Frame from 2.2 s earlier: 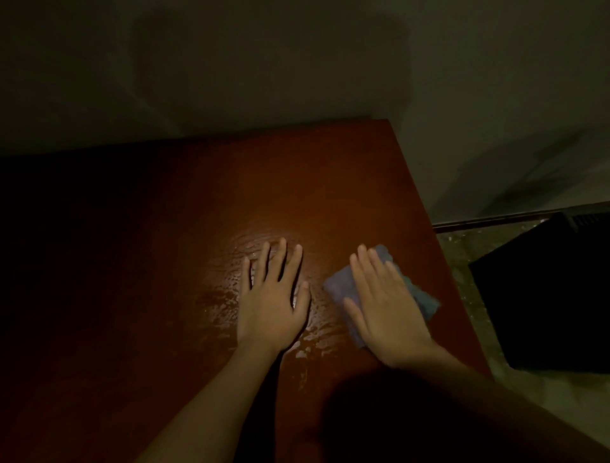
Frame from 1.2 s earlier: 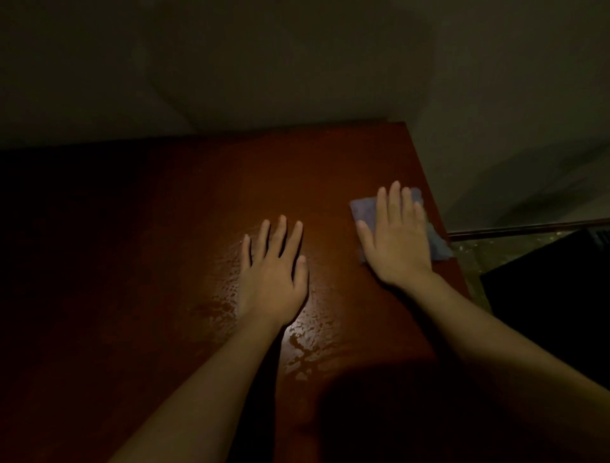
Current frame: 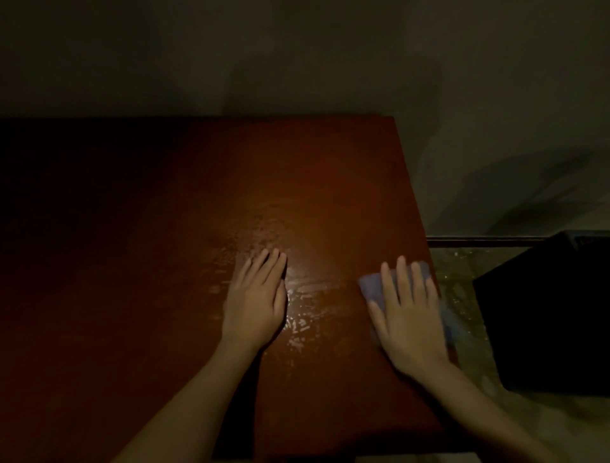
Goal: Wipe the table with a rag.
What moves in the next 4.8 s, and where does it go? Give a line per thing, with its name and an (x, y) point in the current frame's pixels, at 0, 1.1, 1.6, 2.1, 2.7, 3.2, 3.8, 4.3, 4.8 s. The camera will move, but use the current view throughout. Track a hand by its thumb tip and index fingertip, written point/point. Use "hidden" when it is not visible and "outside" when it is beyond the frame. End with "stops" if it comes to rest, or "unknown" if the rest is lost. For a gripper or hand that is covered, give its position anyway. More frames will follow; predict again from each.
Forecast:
blue-purple rag: (408, 304) (342, 392) (346, 392) (334, 338) (273, 311) (259, 383) (273, 334) (255, 296) (234, 249)
left hand: (283, 279)/(280, 256) (250, 337)/(252, 305) (214, 328)/(216, 292) (215, 318)/(214, 280) (198, 297)/(200, 263) (183, 312)/(187, 277) (149, 318)/(154, 280) (146, 318)/(155, 277) (156, 270)/(162, 240)
right hand: (375, 294)/(392, 267) (304, 393)/(317, 347) (303, 393)/(318, 342) (298, 333)/(313, 293) (234, 311)/(251, 272) (220, 398)/(227, 349) (233, 319)/(254, 282) (217, 286)/(232, 253) (200, 248)/(209, 219)

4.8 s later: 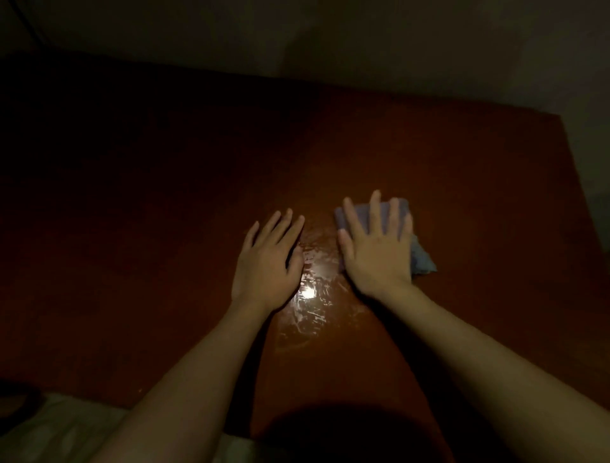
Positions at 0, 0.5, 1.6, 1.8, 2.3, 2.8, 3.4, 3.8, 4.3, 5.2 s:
blue-purple rag: (380, 238) (373, 241) (386, 327) (360, 390) (364, 374) (343, 339) (276, 322) (308, 297) (297, 272) (307, 222)
left hand: (300, 245)/(299, 214) (299, 227)/(298, 198) (290, 265)/(298, 232) (272, 272)/(282, 242) (214, 285)/(225, 255) (212, 279)/(223, 246) (206, 283)/(222, 249) (218, 262)/(229, 227) (225, 251)/(233, 216) (234, 229)/(238, 200)
right hand: (345, 230)/(352, 199) (339, 245)/(338, 214) (350, 297)/(381, 268) (313, 380)/(328, 335) (319, 359)/(336, 315) (303, 316)/(329, 279) (236, 308)/(261, 270) (265, 280)/(292, 245) (257, 268)/(270, 232) (270, 223)/(273, 194)

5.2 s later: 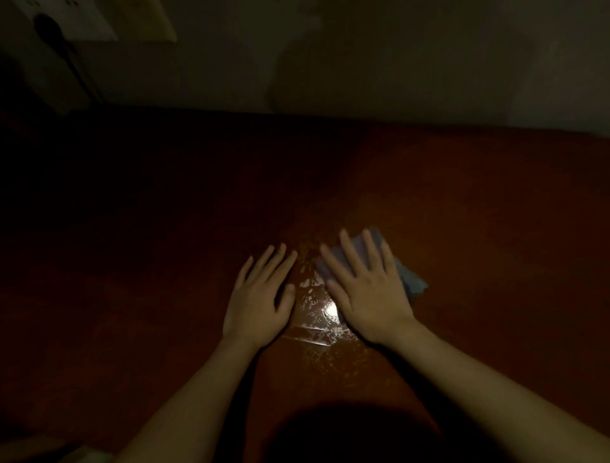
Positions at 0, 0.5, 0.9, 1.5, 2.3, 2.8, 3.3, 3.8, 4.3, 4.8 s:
blue-purple rag: (367, 272) (384, 305) (344, 338) (349, 419) (281, 444) (303, 367) (309, 294) (280, 266) (289, 251) (321, 216)
left hand: (293, 282)/(293, 249) (292, 278)/(293, 245) (253, 300)/(269, 266) (190, 314)/(210, 278) (190, 314)/(207, 278) (191, 305)/(210, 269) (196, 279)/(221, 246) (209, 258)/(231, 228) (231, 221)/(247, 196) (243, 194)/(254, 174)
right hand: (330, 276)/(328, 243) (346, 311)/(339, 280) (305, 332)/(316, 295) (312, 393)/(340, 351) (242, 429)/(259, 381) (269, 353)/(288, 312) (278, 271)/(305, 239) (242, 254)/(267, 226) (257, 251)/(265, 223) (290, 222)/(293, 197)

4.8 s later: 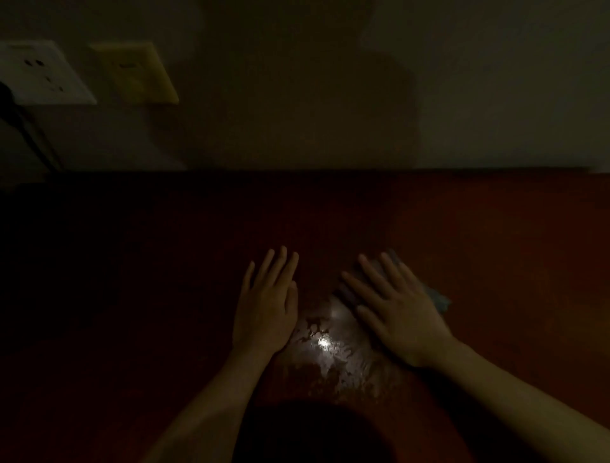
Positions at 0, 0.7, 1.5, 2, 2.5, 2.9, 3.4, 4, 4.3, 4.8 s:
blue-purple rag: (391, 293) (353, 280) (353, 353) (293, 427) outside outside outside outside outside outside
left hand: (294, 280)/(293, 249) (286, 273)/(283, 248) (241, 314)/(245, 278) (216, 358)/(231, 312) (195, 410)/(214, 349) (189, 416)/(206, 360) outside/(155, 453) outside/(137, 451) outside outside/(86, 446)
right hand: (357, 305)/(347, 271) (316, 279)/(322, 245) (308, 337)/(334, 295) (247, 425)/(264, 371) outside outside outside outside outside outside

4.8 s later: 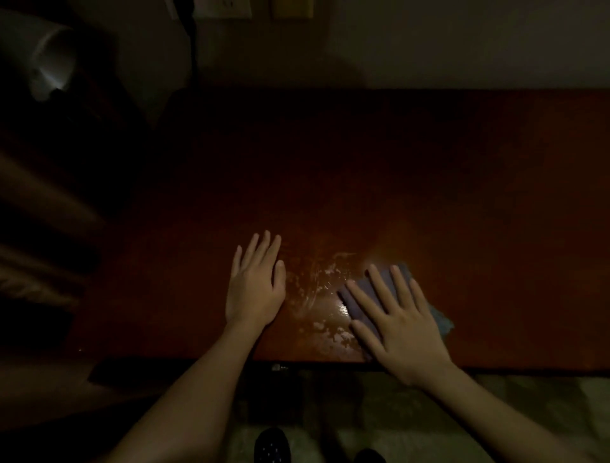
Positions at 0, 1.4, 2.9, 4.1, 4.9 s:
blue-purple rag: (392, 309) (361, 248) (341, 160) (294, 169) (265, 216)
left hand: (280, 259)/(275, 234) (257, 210)/(262, 192) (275, 138)/(275, 129) (236, 151)/(240, 141) (210, 190)/(219, 174)
right hand: (355, 320)/(353, 281) (327, 243)/(339, 215) (315, 174)/(311, 154) (265, 182)/(266, 159) (233, 222)/(240, 196)

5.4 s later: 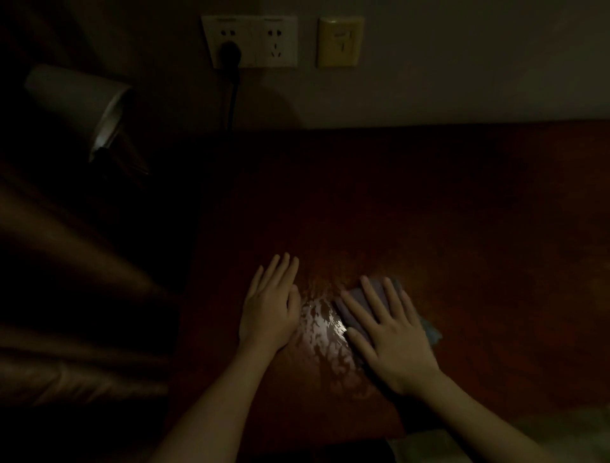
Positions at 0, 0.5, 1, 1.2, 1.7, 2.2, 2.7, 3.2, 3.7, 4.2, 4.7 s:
blue-purple rag: (385, 321) (427, 373) (426, 367) (373, 362) (336, 332) (305, 286) (285, 256) (298, 226) (308, 161) (321, 222) (321, 271)
left hand: (294, 283)/(292, 257) (288, 325)/(282, 288) (264, 336)/(249, 303) (252, 340)/(238, 309) (240, 322)/(229, 292) (236, 265)/(235, 241) (234, 224)/(236, 205) (235, 199)/(235, 183) (240, 174)/(239, 162) (239, 180)/(238, 174) (229, 231)/(230, 218)
right hand: (348, 329)/(347, 293) (387, 374)/(385, 330) (390, 368)/(387, 322) (332, 362)/(336, 315) (299, 337)/(303, 295) (269, 289)/(280, 255) (254, 257)/(259, 227) (273, 232)/(271, 209) (284, 159)/(286, 143) (302, 234)/(292, 213) (300, 275)/(296, 248)

